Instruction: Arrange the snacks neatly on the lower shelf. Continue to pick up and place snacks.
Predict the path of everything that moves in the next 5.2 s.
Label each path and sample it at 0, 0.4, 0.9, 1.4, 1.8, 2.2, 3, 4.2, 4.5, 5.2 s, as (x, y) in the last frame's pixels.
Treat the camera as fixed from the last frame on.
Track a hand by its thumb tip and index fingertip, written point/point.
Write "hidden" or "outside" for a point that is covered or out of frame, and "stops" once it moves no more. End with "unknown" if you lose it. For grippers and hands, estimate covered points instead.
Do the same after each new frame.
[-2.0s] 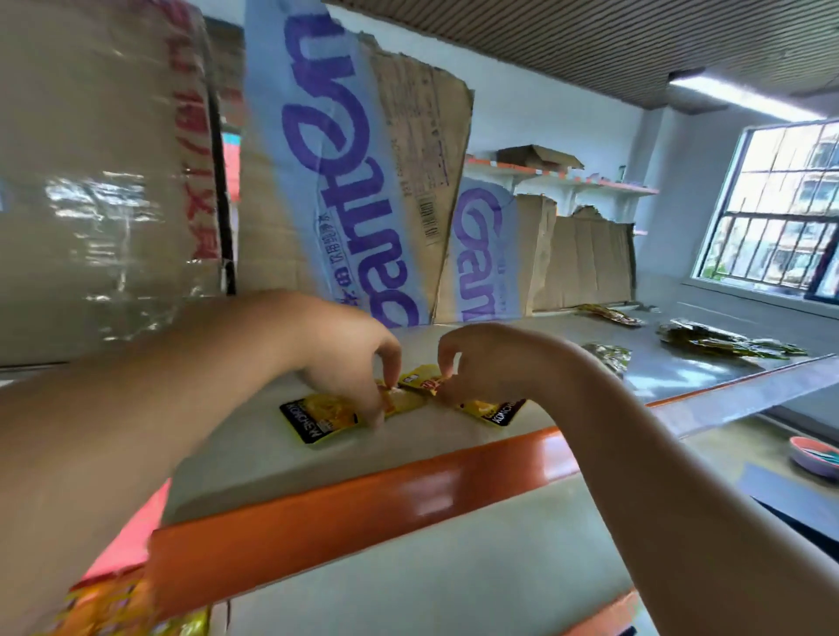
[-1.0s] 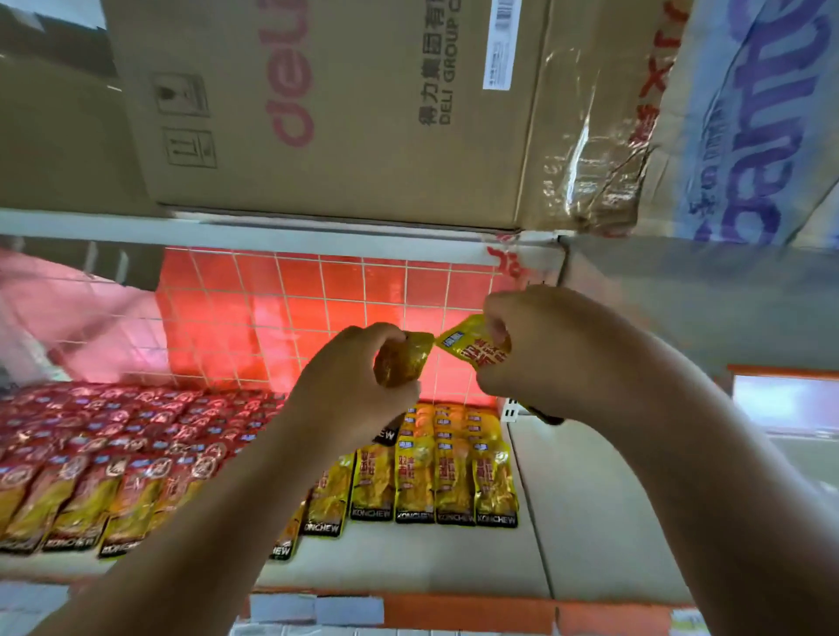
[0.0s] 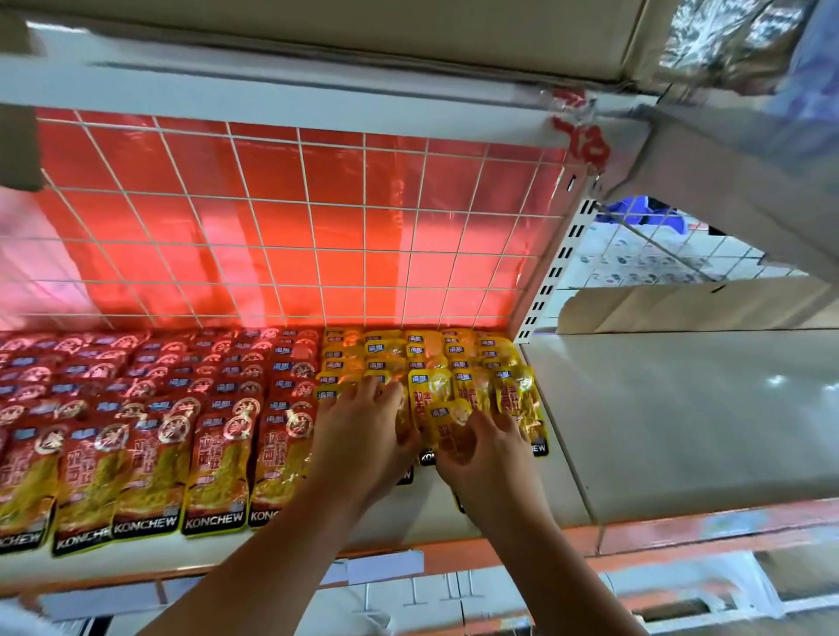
yellow snack packet: (452, 430) (446, 420) (425, 417) (424, 419) (580, 486) stops
left hand: (419, 423)/(400, 384) (395, 446)/(391, 394) (400, 445)/(390, 407) (398, 449)/(391, 412) (409, 412)/(401, 373) (524, 210)/(529, 137) outside outside outside outside
right hand: (433, 450)/(461, 428) (428, 439)/(456, 421) (415, 429)/(443, 411) (413, 432)/(439, 410) (421, 394)/(445, 380) (528, 143)/(537, 115) outside outside outside outside

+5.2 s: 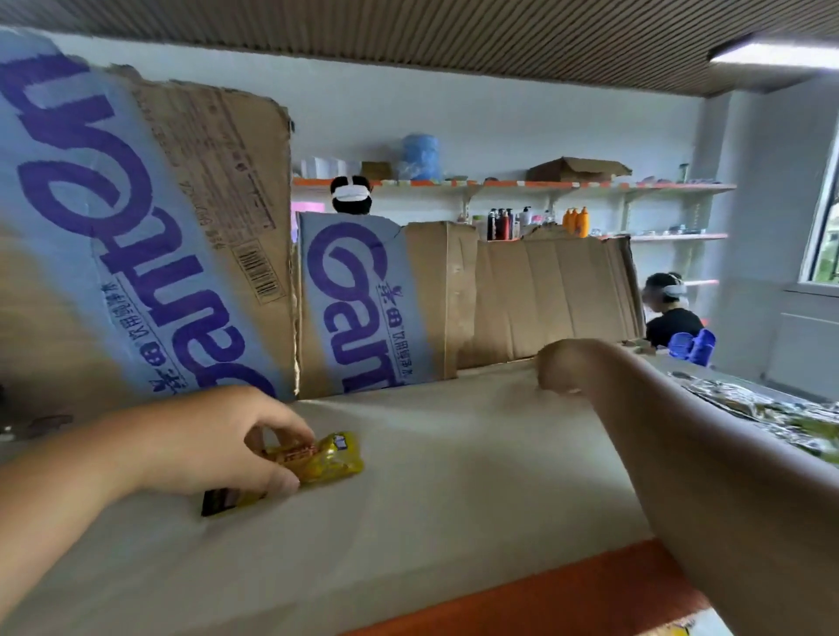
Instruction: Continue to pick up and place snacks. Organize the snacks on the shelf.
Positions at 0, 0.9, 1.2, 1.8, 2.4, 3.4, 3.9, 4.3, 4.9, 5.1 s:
yellow snack packet: (288, 469) (254, 493) (158, 567) hidden hidden outside outside outside outside outside
yellow snack packet: hidden (423, 462) (355, 495) outside hidden outside outside outside outside outside
left hand: (307, 486)/(324, 444) (290, 506)/(311, 455) (236, 565)/(260, 497) unknown
right hand: (542, 383)/(548, 385) (421, 488)/(389, 451) (340, 530)/(312, 469) outside unknown

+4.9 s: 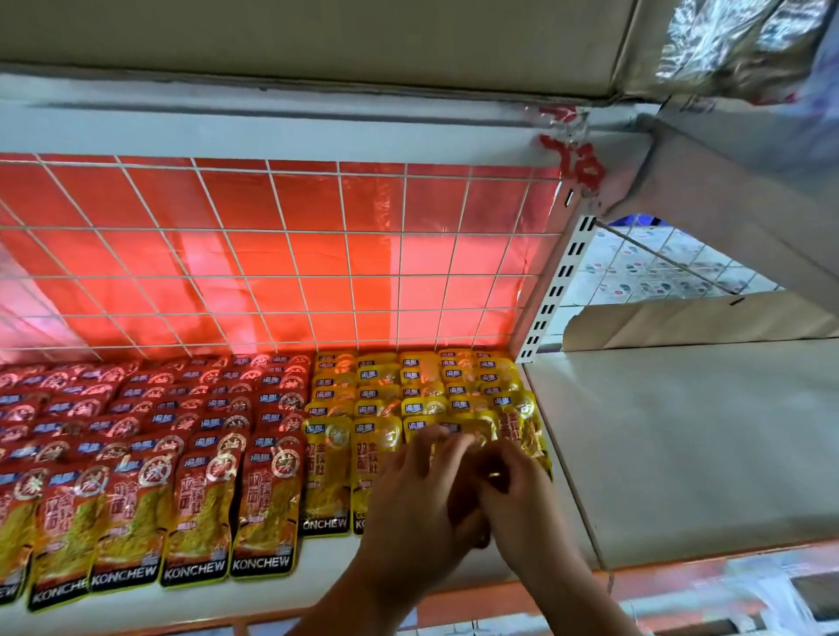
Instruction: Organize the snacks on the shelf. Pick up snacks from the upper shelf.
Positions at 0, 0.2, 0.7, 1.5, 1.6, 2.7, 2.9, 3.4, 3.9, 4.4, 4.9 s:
yellow snack packet: (472, 469) (520, 457) (526, 457) (506, 430) (506, 430) hidden hidden hidden hidden hidden hidden
left hand: (498, 496)/(474, 439) (504, 532)/(492, 477) (483, 526)/(471, 456) (457, 478)/(441, 416) (449, 458)/(435, 396) outside outside outside outside outside outside
right hand: (473, 477)/(463, 462) (539, 471)/(526, 456) (531, 455)/(535, 449) (473, 447)/(478, 413) (468, 434)/(470, 399) outside outside outside outside outside outside

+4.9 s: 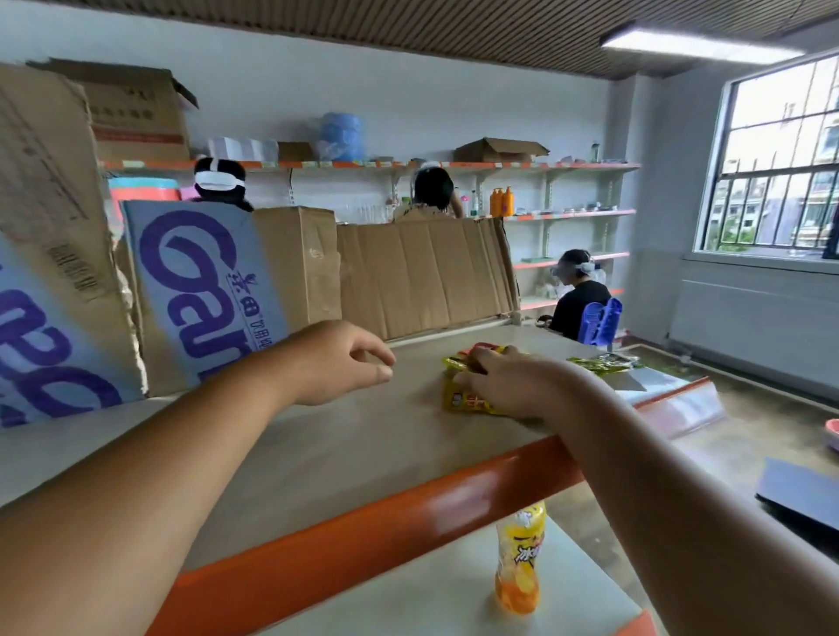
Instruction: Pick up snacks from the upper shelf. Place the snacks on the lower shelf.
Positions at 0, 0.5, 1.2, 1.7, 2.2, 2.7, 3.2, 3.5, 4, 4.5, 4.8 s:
red snack packet: hidden (339, 374) (317, 378) (298, 407) (298, 412) (295, 415) (230, 398) (25, 445) hidden hidden hidden
yellow snack packet: hidden hidden hidden hidden (373, 396) (345, 385) (340, 355) (173, 390) hidden hidden hidden
yellow snack packet: (475, 397) (370, 433) (370, 433) (370, 433) (370, 433) (370, 433) (370, 433) (370, 433) hidden hidden hidden
left hand: (394, 372)/(400, 363) (327, 380)/(335, 380) (293, 382)/(318, 372) (322, 414)/(309, 391) (331, 401)/(309, 390) (331, 415)/(311, 389) (249, 419)/(241, 377) (44, 474)/(13, 446) unknown
right hand: (456, 372)/(468, 361) (308, 410)/(327, 404) (345, 403)/(335, 395) (370, 381)/(375, 378) (343, 383)/(365, 374) (338, 391)/(366, 379) (363, 378)/(358, 352) (221, 413)/(228, 385) outside unknown

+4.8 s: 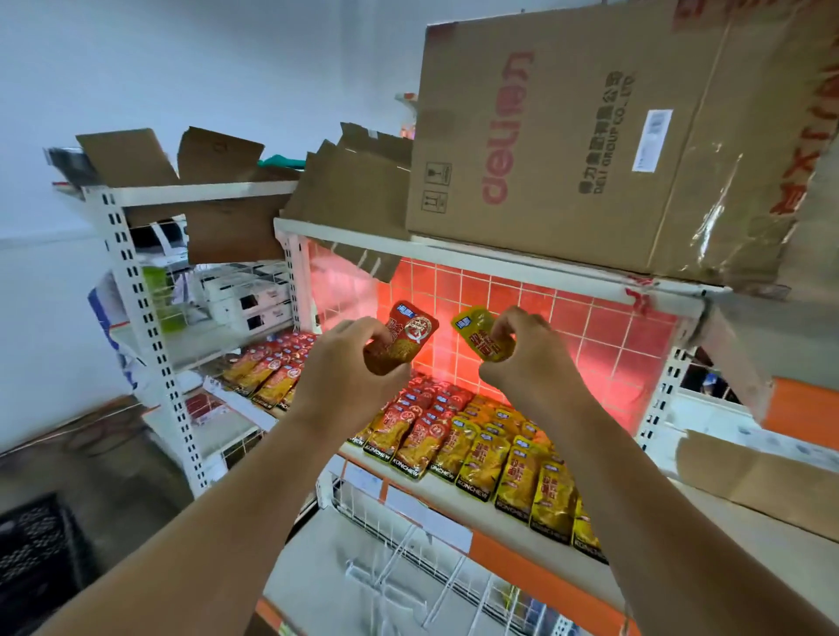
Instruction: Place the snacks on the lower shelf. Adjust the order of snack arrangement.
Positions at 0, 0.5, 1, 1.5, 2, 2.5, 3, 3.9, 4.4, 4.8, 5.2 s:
red snack packet: (399, 338) (403, 345) (408, 413) (402, 434) (400, 433) (402, 434) (400, 431) (303, 386) (298, 384) stops
yellow snack packet: (484, 334) (468, 359) (477, 419) (469, 450) (483, 450) (486, 454) (484, 450) (482, 464) stops
left hand: (411, 365)/(391, 346) (411, 362)/(398, 346) (410, 430)/(403, 410) (391, 454)/(395, 429) (392, 454)/(395, 434) (394, 458)/(395, 433) (393, 449)/(394, 432) (305, 398)/(300, 384) (300, 394)/(295, 382) (300, 399)/(294, 382) (305, 389)/(307, 373)
right hand: (482, 369)/(490, 343) (463, 380)/(475, 366) (460, 430)/(478, 409) (439, 448)/(466, 435) (435, 446)/(463, 441) (440, 463)/(464, 442) (442, 458)/(461, 444) (351, 418)/(358, 408) (340, 409)/(343, 401) (346, 408)/(351, 402) (344, 403)/(353, 398)

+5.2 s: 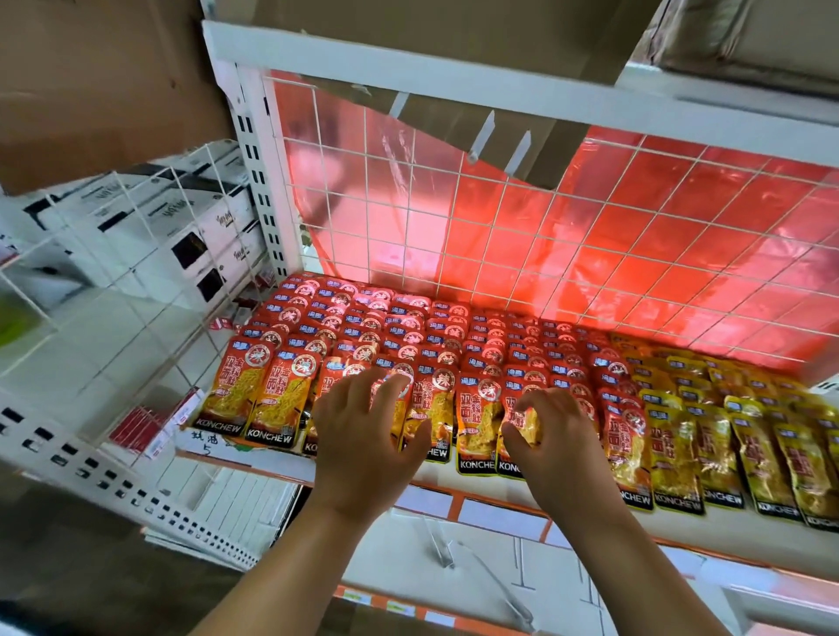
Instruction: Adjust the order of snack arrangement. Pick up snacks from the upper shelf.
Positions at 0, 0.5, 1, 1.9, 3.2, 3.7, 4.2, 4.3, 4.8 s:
left hand: (423, 418)/(401, 381) (557, 378)/(538, 306) outside outside outside outside outside outside outside
right hand: (504, 426)/(513, 412) (595, 381)/(607, 341) outside outside outside outside outside outside outside

